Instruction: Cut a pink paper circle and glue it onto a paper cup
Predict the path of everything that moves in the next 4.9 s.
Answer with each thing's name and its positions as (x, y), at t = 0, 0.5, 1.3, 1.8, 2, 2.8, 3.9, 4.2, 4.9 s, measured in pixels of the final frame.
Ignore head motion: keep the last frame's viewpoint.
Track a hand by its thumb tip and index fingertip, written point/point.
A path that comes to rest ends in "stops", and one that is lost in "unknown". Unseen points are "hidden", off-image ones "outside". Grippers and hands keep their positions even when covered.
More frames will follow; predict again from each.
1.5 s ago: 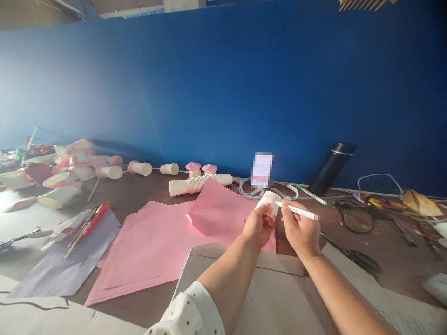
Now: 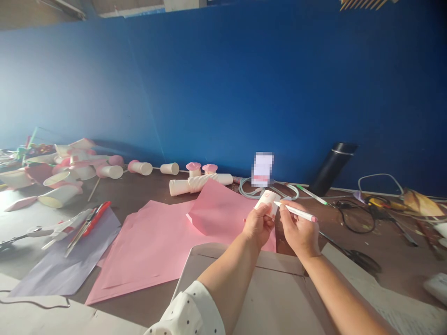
left hand: (271, 204)/(267, 205) (270, 204)/(265, 206) (266, 200)/(261, 208) (269, 203)/(262, 209) (271, 204)/(265, 208) (272, 205)/(266, 208) (267, 204)/(261, 209) stops

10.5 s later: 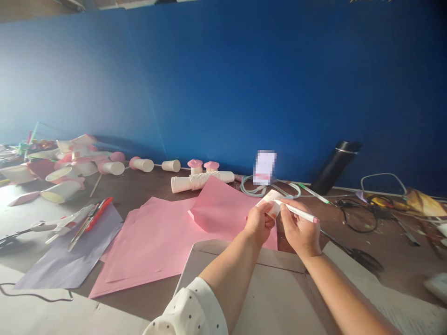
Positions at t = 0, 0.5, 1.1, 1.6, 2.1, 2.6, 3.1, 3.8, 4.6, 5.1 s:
left hand: (273, 203)/(267, 206) (272, 202)/(266, 205) (267, 201)/(262, 205) (266, 200)/(261, 204) (265, 200)/(260, 203) (266, 196)/(264, 202) (270, 199)/(267, 202) (275, 201)/(271, 204) stops

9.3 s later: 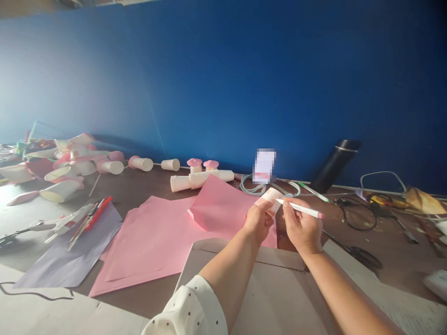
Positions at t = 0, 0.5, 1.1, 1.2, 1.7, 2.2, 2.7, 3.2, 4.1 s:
right hand: (284, 203)/(284, 201) (291, 202)/(291, 194) (293, 201)/(289, 194) (292, 201)/(288, 194) (291, 202)/(287, 192) (291, 202)/(289, 190) stops

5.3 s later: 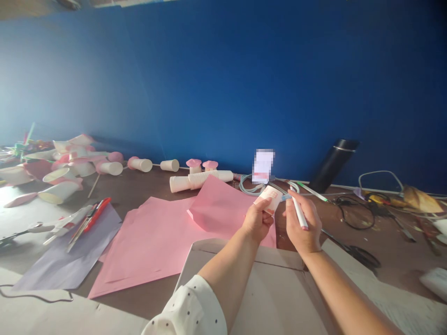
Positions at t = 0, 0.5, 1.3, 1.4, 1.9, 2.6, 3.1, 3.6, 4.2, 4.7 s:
white paper cup with pink markings: (270, 198) (269, 199) (270, 199) (270, 199) (269, 198) (272, 198) (281, 195) (277, 199) (262, 195) (263, 194)
white marker with pink end: (299, 208) (298, 209) (297, 209) (297, 208) (296, 205) (289, 205) (301, 204) (297, 204) (295, 209) (289, 214)
left hand: (271, 199)/(266, 201) (271, 199)/(266, 201) (270, 199)/(266, 201) (270, 199)/(265, 201) (270, 198)/(265, 201) (273, 199)/(269, 202) (273, 198)/(271, 203) (267, 194)/(271, 202) stops
right hand: (290, 202)/(289, 191) (289, 202)/(287, 191) (288, 202)/(286, 192) (288, 202)/(287, 192) (285, 197)/(286, 194) (278, 203)/(279, 195) (288, 198)/(288, 192) (284, 202)/(284, 193) (287, 204)/(288, 187) (278, 208)/(278, 195)

